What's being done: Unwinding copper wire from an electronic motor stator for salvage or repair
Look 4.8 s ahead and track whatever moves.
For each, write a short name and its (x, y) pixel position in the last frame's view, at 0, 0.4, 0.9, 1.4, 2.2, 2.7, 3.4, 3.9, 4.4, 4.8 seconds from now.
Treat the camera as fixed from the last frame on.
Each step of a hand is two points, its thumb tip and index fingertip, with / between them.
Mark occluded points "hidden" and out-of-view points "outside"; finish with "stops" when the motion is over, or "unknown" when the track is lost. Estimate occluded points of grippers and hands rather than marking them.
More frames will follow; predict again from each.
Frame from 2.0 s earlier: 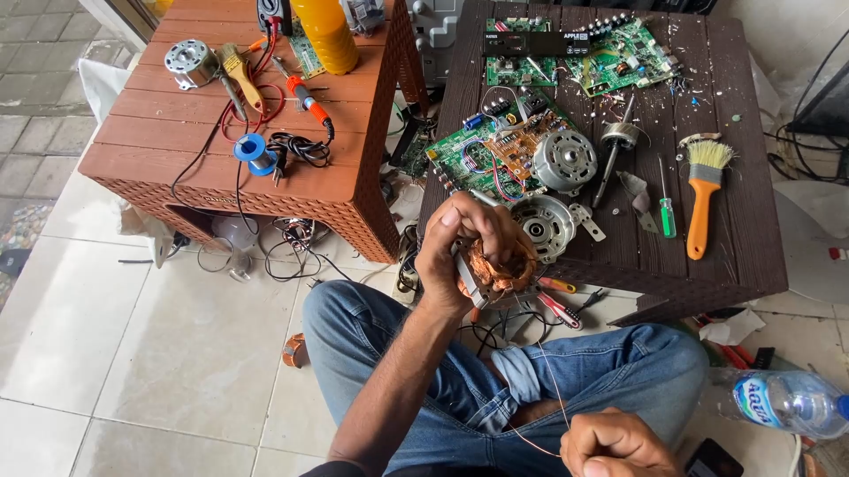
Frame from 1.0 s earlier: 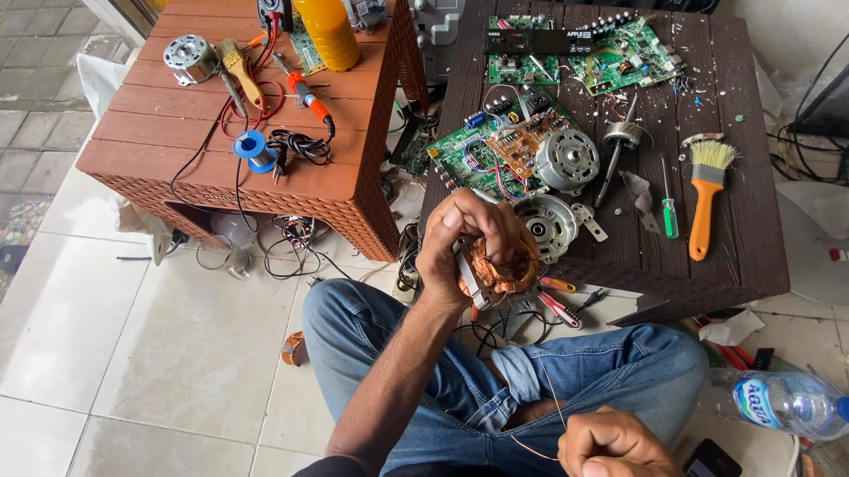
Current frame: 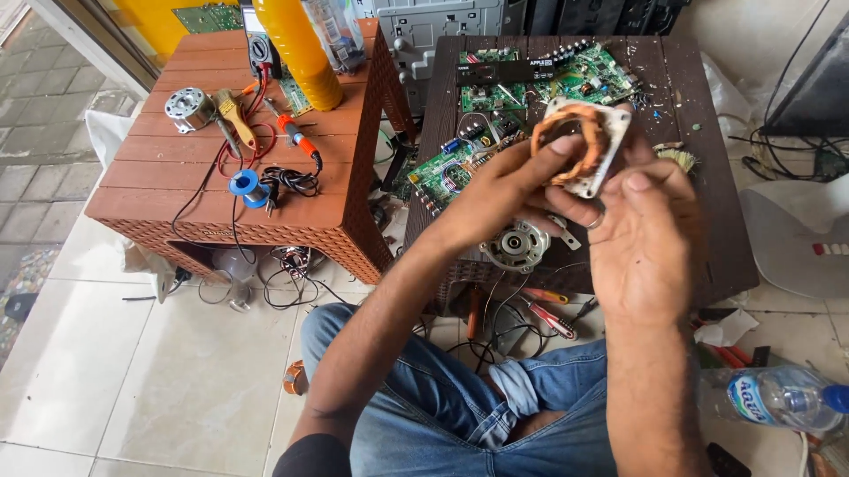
copper-wound motor stator: (581, 146) (416, 193) (478, 168) (468, 139) (481, 108) (504, 126) (491, 128) (503, 135) (506, 140) (510, 140)
thin copper wire strand: (511, 281) hidden hidden hidden (511, 232) (501, 235) hidden hidden (511, 246) (511, 246)
open metal motor end cap: (515, 244) (515, 244) (538, 179) (533, 157) (509, 168) (509, 168) (509, 168) (509, 168) (509, 168) hidden
domed metal motor housing: (535, 174) (535, 174) (544, 134) (540, 115) stops
green and brown circuit boards with wires: (458, 170) (458, 170) (475, 130) (479, 115) (466, 118) stops
black labeled strip: (505, 72) (505, 72) (510, 55) (507, 43) stops
small green circuit board: (491, 91) (491, 91) (493, 76) (491, 62) stops
left hand: (559, 146)/(575, 173) (406, 184)/(433, 204) (469, 157)/(474, 177) (456, 125)/(469, 145) (479, 109)/(494, 132) (488, 122)/(504, 149) (480, 114)/(492, 132) (490, 116)/(501, 137) (495, 123)/(502, 144) (502, 128)/(504, 148)
right hand: (633, 185)/(629, 185) (503, 296)/(506, 306) (521, 219)/(525, 229) (536, 194)/(540, 206) (534, 170)/(532, 175) (521, 146)/(525, 138) (522, 167)/(530, 160) (528, 162)/(520, 148) (533, 156)/(527, 152) (536, 168)/(540, 159)

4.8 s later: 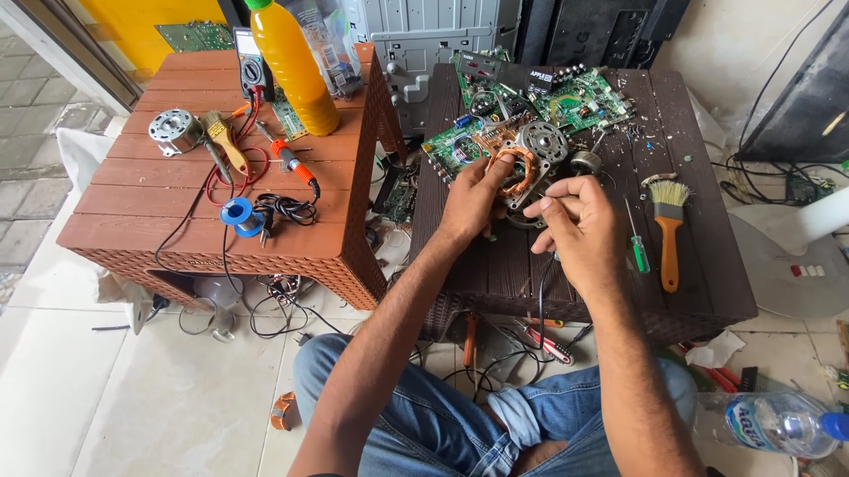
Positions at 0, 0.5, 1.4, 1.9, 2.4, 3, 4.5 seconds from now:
copper-wound motor stator: (517, 171) (520, 175) (525, 185) (521, 195) (514, 198) stops
left hand: (510, 159)/(510, 178) (510, 160)/(508, 180) (510, 168)/(512, 169) (503, 168)/(500, 160) (479, 164)/(494, 174) (510, 218)/(509, 211) (506, 222)/(507, 215)
right hand: (548, 201)/(552, 192) (543, 202)/(545, 190) (535, 205)/(541, 170) (529, 217)/(537, 187) (527, 226)/(537, 196) (529, 225)/(540, 194) (525, 230)/(535, 197)

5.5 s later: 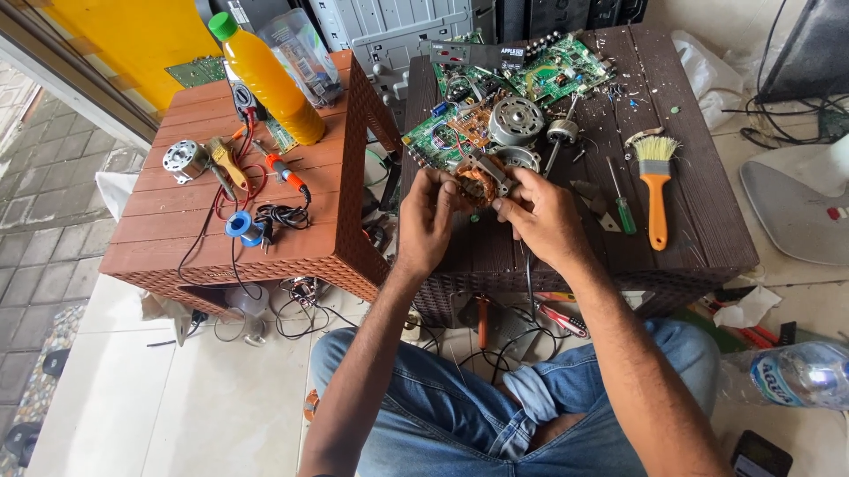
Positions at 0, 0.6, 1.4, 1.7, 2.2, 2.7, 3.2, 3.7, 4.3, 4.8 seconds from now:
thin copper wire strand: hidden hidden hidden hidden (479, 288) (476, 261) (475, 254) (480, 248) (484, 246) (477, 243)
left hand: (448, 183)/(457, 186) (453, 207)/(461, 209) (475, 216)/(484, 221) (480, 223)/(489, 230) (455, 237)/(462, 241) (459, 244)/(465, 248) (459, 248)/(464, 249) (468, 245)/(474, 244) (475, 244)/(481, 232) (466, 237)/(468, 242)
right hand: (496, 204)/(502, 171) (488, 211)/(490, 183) (508, 233)/(509, 211) (511, 281)/(509, 267) (487, 299)/(486, 291) (490, 251)/(482, 232) (485, 258)/(475, 234) (484, 251)/(483, 242) (496, 256)/(493, 252) (496, 245)/(488, 243)

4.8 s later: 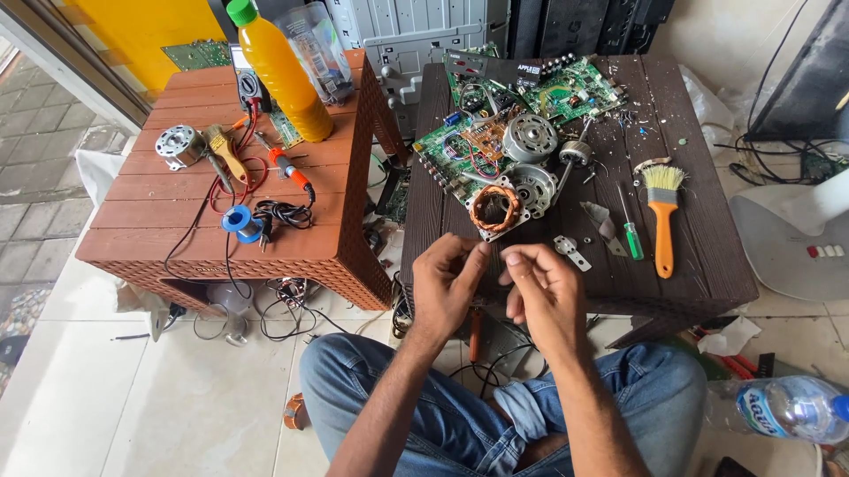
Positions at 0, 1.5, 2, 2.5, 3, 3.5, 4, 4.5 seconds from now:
thin copper wire strand: (495, 254) (485, 253) (492, 255) (491, 258) (498, 245) (486, 239) stops
left hand: (485, 247)/(486, 253) (473, 247)/(479, 266) (493, 262)/(488, 257) (489, 267)/(489, 259) (483, 248)/(484, 247) (483, 241)/(481, 242) (475, 236)/(478, 252) (481, 245)/(482, 247)
right hand: (514, 258)/(504, 255) (492, 258)/(485, 259) (499, 262)/(491, 263) (514, 256)/(492, 260) (511, 251)/(510, 242) (493, 241)/(490, 237) (499, 238)/(498, 240) (498, 240)/(497, 240)

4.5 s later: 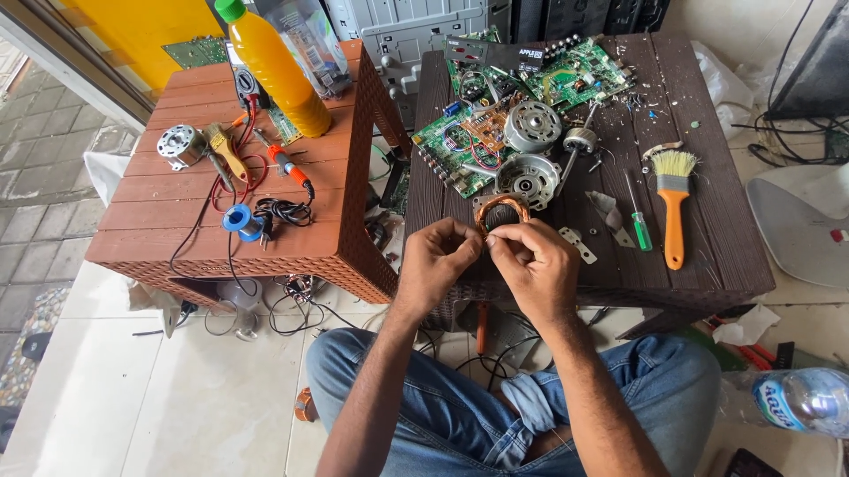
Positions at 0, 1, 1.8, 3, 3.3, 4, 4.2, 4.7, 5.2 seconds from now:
thin copper wire strand: (484, 237) (486, 237) (486, 240) (490, 245) (489, 250) stops
left hand: (477, 243)/(479, 245) (473, 249)/(476, 249) (470, 256)/(473, 256) (485, 256)/(480, 255) (484, 261)/(474, 264) stops

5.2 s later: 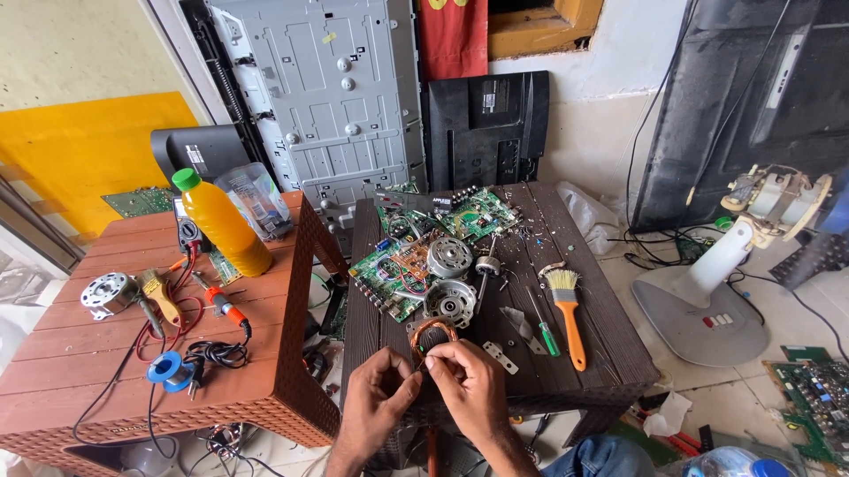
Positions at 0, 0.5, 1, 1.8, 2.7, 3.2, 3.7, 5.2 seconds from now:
thin copper wire strand: (423, 367) (422, 365) (419, 362) (415, 375) (445, 388) (445, 387) (443, 385) (471, 333)
left hand: (418, 380)/(408, 385) (419, 380)/(408, 383) (420, 373)/(409, 378) (406, 398)/(407, 398) (424, 362)/(424, 340) (427, 360)/(425, 340) (425, 360)/(425, 341) (419, 362)/(423, 355)
right hand: (430, 364)/(430, 364) (430, 360)/(430, 360) (424, 350)/(423, 352) (426, 347)/(425, 345) (470, 419)/(457, 445) (471, 422)/(464, 454) (465, 412)/(462, 443) (444, 266)/(443, 299)

